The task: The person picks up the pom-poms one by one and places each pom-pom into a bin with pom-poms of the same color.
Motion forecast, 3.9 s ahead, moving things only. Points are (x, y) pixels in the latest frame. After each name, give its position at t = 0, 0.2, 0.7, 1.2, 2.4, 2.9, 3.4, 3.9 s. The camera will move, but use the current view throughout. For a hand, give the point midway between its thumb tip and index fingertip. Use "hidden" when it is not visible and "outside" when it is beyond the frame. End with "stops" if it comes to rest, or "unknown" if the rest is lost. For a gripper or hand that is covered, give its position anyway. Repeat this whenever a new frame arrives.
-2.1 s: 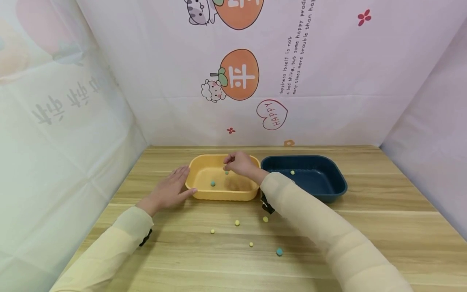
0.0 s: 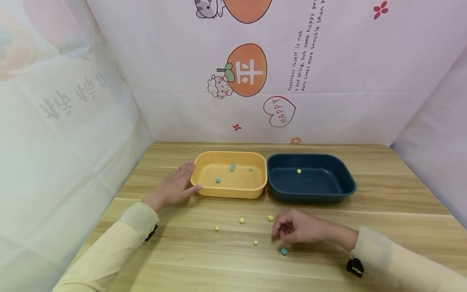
teal pom-pom: (284, 251) (284, 251) (284, 251) (283, 250) (282, 239) (276, 221) (265, 196) (256, 179)
right hand: (281, 240) (284, 245) (286, 250) (287, 253) (285, 242) (280, 225) (268, 200) (259, 182)

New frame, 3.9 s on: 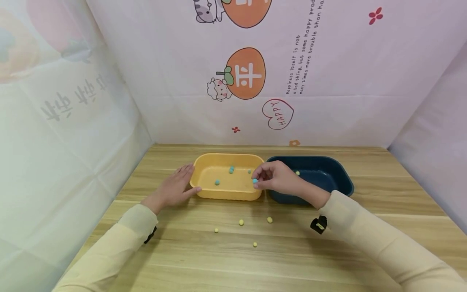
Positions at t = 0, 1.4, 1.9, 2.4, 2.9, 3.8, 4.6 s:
teal pom-pom: (255, 181) (223, 162) (220, 161) (223, 165) (222, 167) (216, 169) (216, 169)
right hand: (258, 184) (227, 164) (224, 163) (225, 166) (225, 168) (226, 164) (249, 168)

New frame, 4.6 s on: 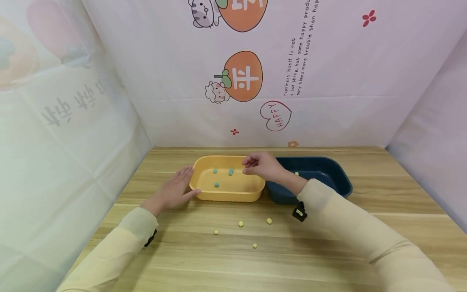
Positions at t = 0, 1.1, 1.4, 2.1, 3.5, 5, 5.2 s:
right hand: (248, 169) (320, 175) (334, 179) (346, 187) stops

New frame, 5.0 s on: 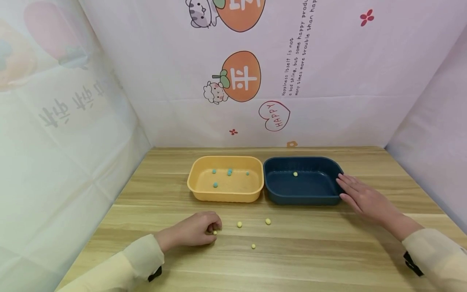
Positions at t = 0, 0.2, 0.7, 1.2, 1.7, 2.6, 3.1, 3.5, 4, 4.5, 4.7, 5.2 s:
small yellow pom-pom: (215, 233) (215, 232) (215, 233) (218, 229) (234, 219) (267, 192) (283, 176) (290, 166) (292, 166) (290, 177) (289, 182) hidden
left hand: (222, 234) (223, 234) (222, 234) (225, 230) (241, 219) (275, 192) (290, 177) (296, 168) stops

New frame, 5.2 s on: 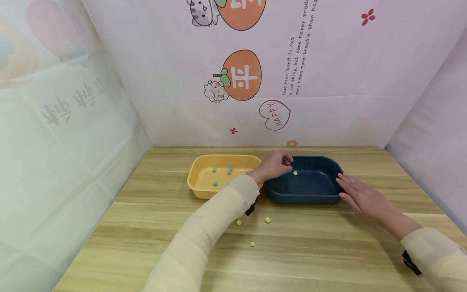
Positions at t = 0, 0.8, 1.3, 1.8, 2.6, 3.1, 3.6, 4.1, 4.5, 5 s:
larger yellow pom-pom: (239, 222) (239, 222) (239, 222) (238, 222) (238, 222) (239, 222) (239, 221) (243, 217) (249, 215) (263, 203)
left hand: (297, 166) (281, 180) (264, 201) (250, 218) (243, 223) (243, 223) (243, 224) (247, 219) (253, 217) (268, 206)

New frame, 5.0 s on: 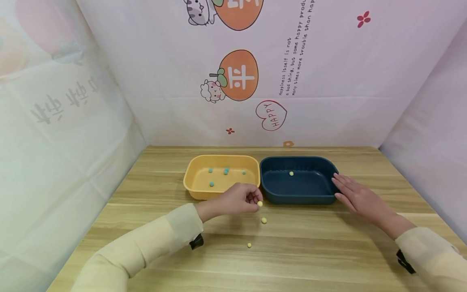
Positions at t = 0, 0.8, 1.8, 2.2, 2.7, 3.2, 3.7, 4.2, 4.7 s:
larger yellow pom-pom: (260, 204) (280, 176) (284, 163) (283, 164) (282, 165) (289, 177) stops
left hand: (265, 206) (286, 179) (290, 164) (289, 166) (289, 166) (288, 166) (287, 164) (280, 169) (265, 185)

